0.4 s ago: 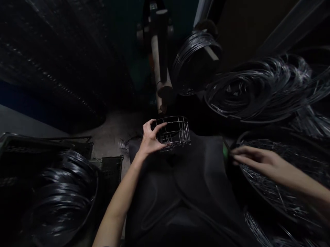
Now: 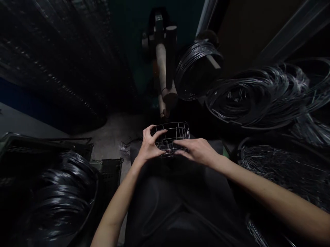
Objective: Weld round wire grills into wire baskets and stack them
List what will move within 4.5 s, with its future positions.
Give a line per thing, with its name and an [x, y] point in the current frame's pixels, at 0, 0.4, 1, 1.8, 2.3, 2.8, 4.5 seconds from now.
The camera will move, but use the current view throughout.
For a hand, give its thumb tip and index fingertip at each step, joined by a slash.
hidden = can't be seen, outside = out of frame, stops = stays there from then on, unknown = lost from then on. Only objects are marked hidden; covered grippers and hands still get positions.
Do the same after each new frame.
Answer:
round wire basket: [172, 139] [168, 134] [168, 129] [165, 129] [162, 124] hidden [164, 133]
short wire piece: [173, 148] [167, 143] [166, 137] hidden hidden hidden hidden
left hand: [170, 151]/[166, 132] [166, 146]/[161, 128] [165, 140]/[161, 122] [163, 132]/[158, 113] [161, 122]/[156, 106] unknown
right hand: [177, 150]/[173, 142] [174, 143]/[169, 141] [174, 137]/[168, 134] [172, 126]/[167, 123] [170, 115]/[170, 115] [204, 139]/[197, 145] [173, 140]/[167, 136]

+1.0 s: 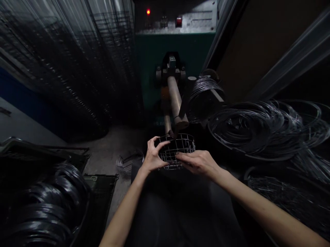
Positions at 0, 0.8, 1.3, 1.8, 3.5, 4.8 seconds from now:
round wire basket: [175, 151] [172, 150] [169, 145] hidden [171, 155] [168, 151]
left hand: [171, 162]/[168, 143] [170, 153]/[166, 134] [168, 143]/[164, 126] unknown
right hand: [182, 160]/[176, 157] [180, 148]/[175, 144] [179, 137]/[178, 137] [213, 166]/[206, 171] [181, 163]/[174, 159] [178, 150]/[173, 146]

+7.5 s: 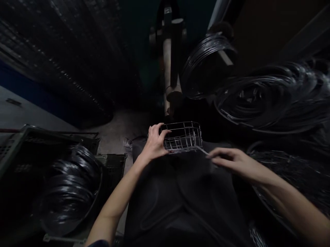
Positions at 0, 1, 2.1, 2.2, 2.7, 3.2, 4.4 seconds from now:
round wire basket: [180, 138] [178, 127] [171, 123] [169, 122] [167, 119] [167, 123] [175, 128]
short wire piece: [203, 151] [171, 136] hidden hidden hidden hidden hidden
left hand: [173, 151]/[171, 132] [169, 139]/[166, 121] [167, 130]/[165, 110] [166, 127]/[164, 107] [156, 131]/[146, 104] [157, 135]/[140, 112] [169, 140]/[166, 119]
right hand: [213, 157]/[209, 158] [177, 136]/[173, 135] [179, 121]/[180, 121] [177, 118]/[180, 118] [215, 128]/[205, 135] [210, 173]/[207, 177] [177, 136]/[171, 131]

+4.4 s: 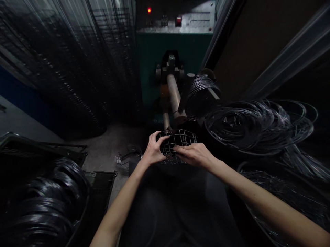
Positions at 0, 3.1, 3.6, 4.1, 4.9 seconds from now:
round wire basket: [176, 146] hidden [180, 156] [182, 157] [175, 150]
short wire piece: hidden hidden [233, 172] [185, 163] [173, 158]
right hand: [179, 153]/[173, 149] [267, 175]/[259, 173] [246, 180]/[244, 178] [189, 167]/[186, 167] [180, 159]/[174, 157]

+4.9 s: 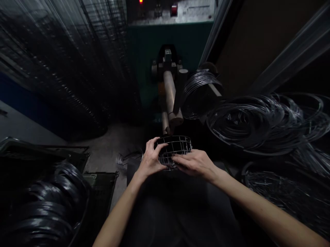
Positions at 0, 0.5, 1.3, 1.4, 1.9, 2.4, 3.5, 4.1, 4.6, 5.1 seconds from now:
round wire basket: [173, 152] [174, 148] [168, 144] [168, 145] [169, 141] [168, 138] [170, 156] [169, 149] [168, 149] [166, 145]
short wire piece: [171, 161] [171, 154] hidden hidden hidden hidden hidden hidden hidden hidden
left hand: [169, 164]/[167, 145] [168, 159]/[167, 139] [169, 149]/[165, 130] [168, 148]/[165, 129] [166, 140]/[162, 123] [157, 148]/[145, 128] [168, 169]/[168, 149] [168, 162]/[167, 142] [168, 157]/[166, 138] [166, 148]/[165, 131]
right hand: [178, 163]/[172, 160] [177, 156]/[172, 153] [177, 144]/[174, 141] [178, 142]/[177, 141] [175, 134]/[176, 133] [207, 178]/[205, 182] [176, 167]/[172, 161] [177, 160]/[172, 157] [176, 155]/[171, 150] [175, 146]/[171, 142]

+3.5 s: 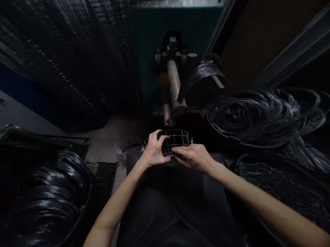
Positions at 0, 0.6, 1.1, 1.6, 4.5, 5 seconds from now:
round wire basket: [170, 147] [168, 141] [168, 140] [166, 136] [178, 165] [178, 165]
left hand: [168, 157]/[169, 138] [169, 151]/[169, 132] [168, 146]/[168, 128] [167, 138]/[166, 122] [124, 144]/[122, 142] [140, 153]/[138, 152]
right hand: [177, 155]/[172, 150] [178, 149]/[173, 146] [177, 144]/[172, 139] [176, 136]/[172, 132] unknown

